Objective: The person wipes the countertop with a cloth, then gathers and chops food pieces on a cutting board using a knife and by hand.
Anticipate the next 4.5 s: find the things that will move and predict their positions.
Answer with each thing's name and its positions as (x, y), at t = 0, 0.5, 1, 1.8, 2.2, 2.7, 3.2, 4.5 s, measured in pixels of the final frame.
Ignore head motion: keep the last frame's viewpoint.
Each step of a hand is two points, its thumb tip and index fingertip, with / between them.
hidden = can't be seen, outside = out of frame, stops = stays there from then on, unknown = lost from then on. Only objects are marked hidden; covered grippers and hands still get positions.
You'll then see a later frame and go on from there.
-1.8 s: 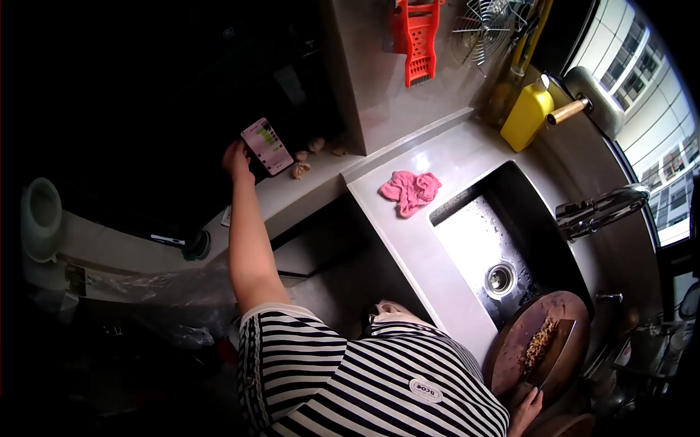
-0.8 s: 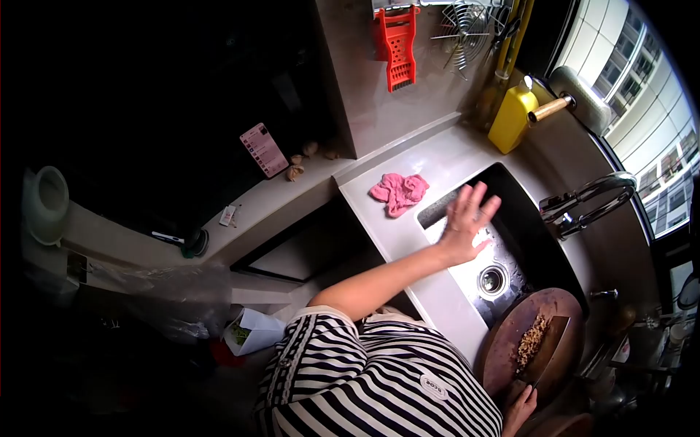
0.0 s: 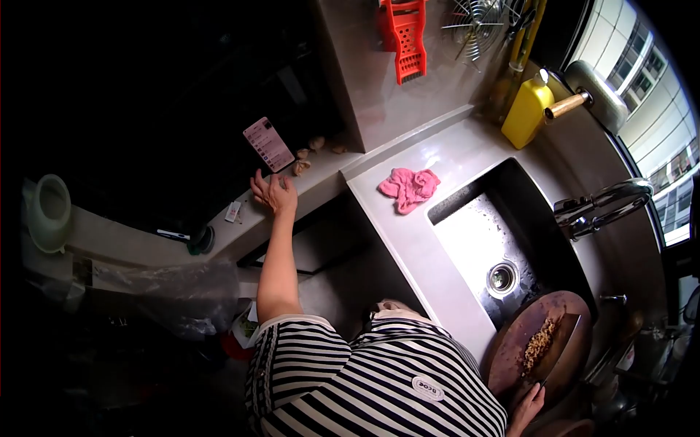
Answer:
left hand: (285, 176)/(279, 176) (268, 156)/(251, 140) (269, 149)/(250, 137) (424, 191)/(418, 181) (419, 187)/(416, 183) (419, 187)/(415, 185) (417, 188)/(419, 182) (419, 189)/(414, 186)

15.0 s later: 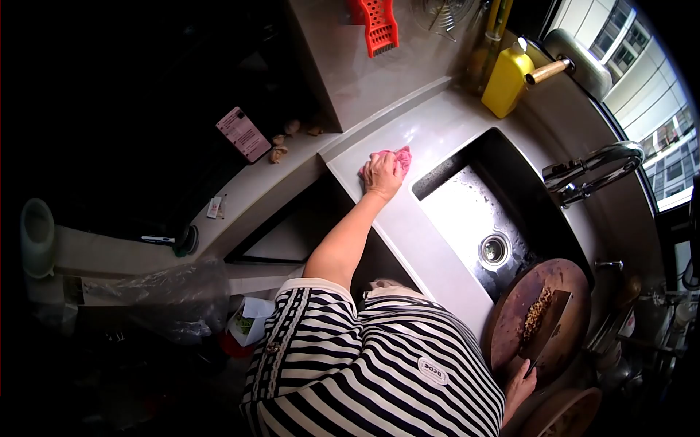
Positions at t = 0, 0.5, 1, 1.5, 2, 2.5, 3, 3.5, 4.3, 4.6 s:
left hand: (397, 165)/(393, 163) (397, 164)/(393, 162) (399, 164)/(393, 164) (399, 164)/(393, 163) (398, 165)/(393, 161) (394, 166)/(393, 162) (467, 221)/(482, 208) (449, 217)/(461, 203) (378, 164)/(376, 152) (254, 150)/(233, 136)

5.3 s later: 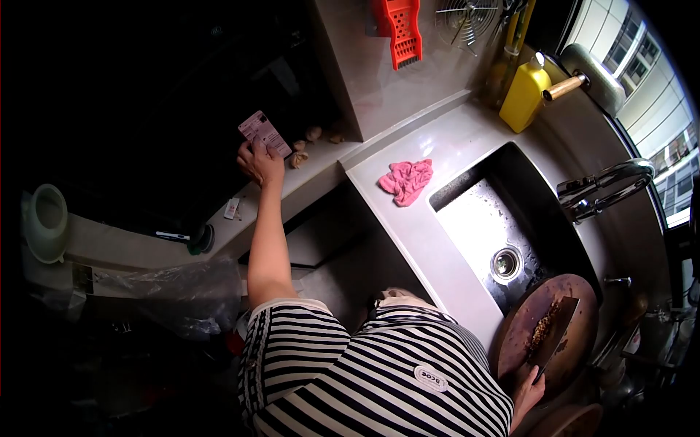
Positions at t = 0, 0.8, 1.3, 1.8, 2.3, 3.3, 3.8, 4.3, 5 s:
cleaver with black handle: (557, 331) (555, 331) (565, 337) (559, 330) (566, 337) (566, 335) (566, 334) (565, 335) (572, 337)
left hand: (266, 146)/(258, 135) (411, 178)/(401, 176) (415, 189)/(407, 172) (500, 274)/(502, 261) (466, 241)/(461, 242) (242, 171)/(254, 142) (246, 168)/(253, 141) (252, 168)/(261, 140) (484, 255)/(492, 243)
right hand: (539, 366)/(535, 371) (538, 366)/(537, 368) (545, 373)/(540, 381) (539, 370)/(537, 378) (551, 371)/(547, 375) (548, 369)/(546, 373) (546, 368)/(544, 371) (547, 369)/(544, 373) (553, 374)/(547, 381)

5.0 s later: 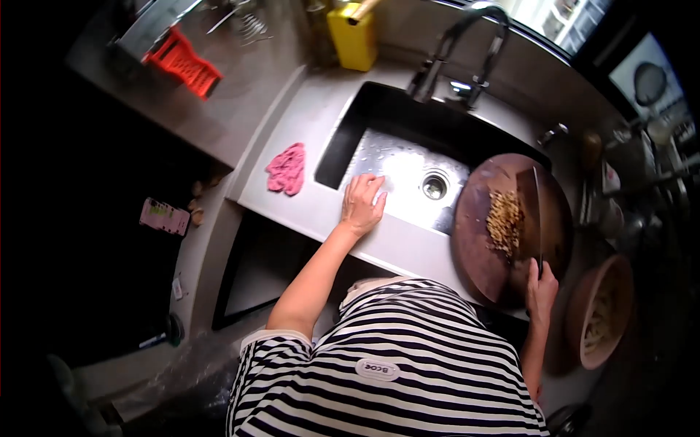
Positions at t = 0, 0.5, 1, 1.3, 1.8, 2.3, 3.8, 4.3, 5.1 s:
cleaver with black handle: (530, 213) (534, 215) (532, 215) (534, 229) (533, 254) (544, 253) (542, 240) (539, 228) (543, 202)
pile of chopped food pieces: (504, 221) (504, 221) (504, 221) (501, 212) (503, 219) (509, 222) (516, 228) stops
left hand: (384, 195)/(383, 179) (412, 209)/(418, 209) (448, 215)/(457, 201) (502, 256)/(526, 258) (496, 231)/(523, 224) (502, 233)/(517, 221) (518, 200)/(530, 201) (516, 201)/(527, 202) (512, 223)/(527, 222)
right hand: (534, 259)/(535, 269) (537, 266)/(539, 277) (537, 261)/(530, 274) (539, 270)/(526, 279) (541, 294)/(528, 305) (549, 297)/(535, 306) (551, 288)/(539, 300) (546, 277)/(535, 288) (547, 240)/(534, 246)

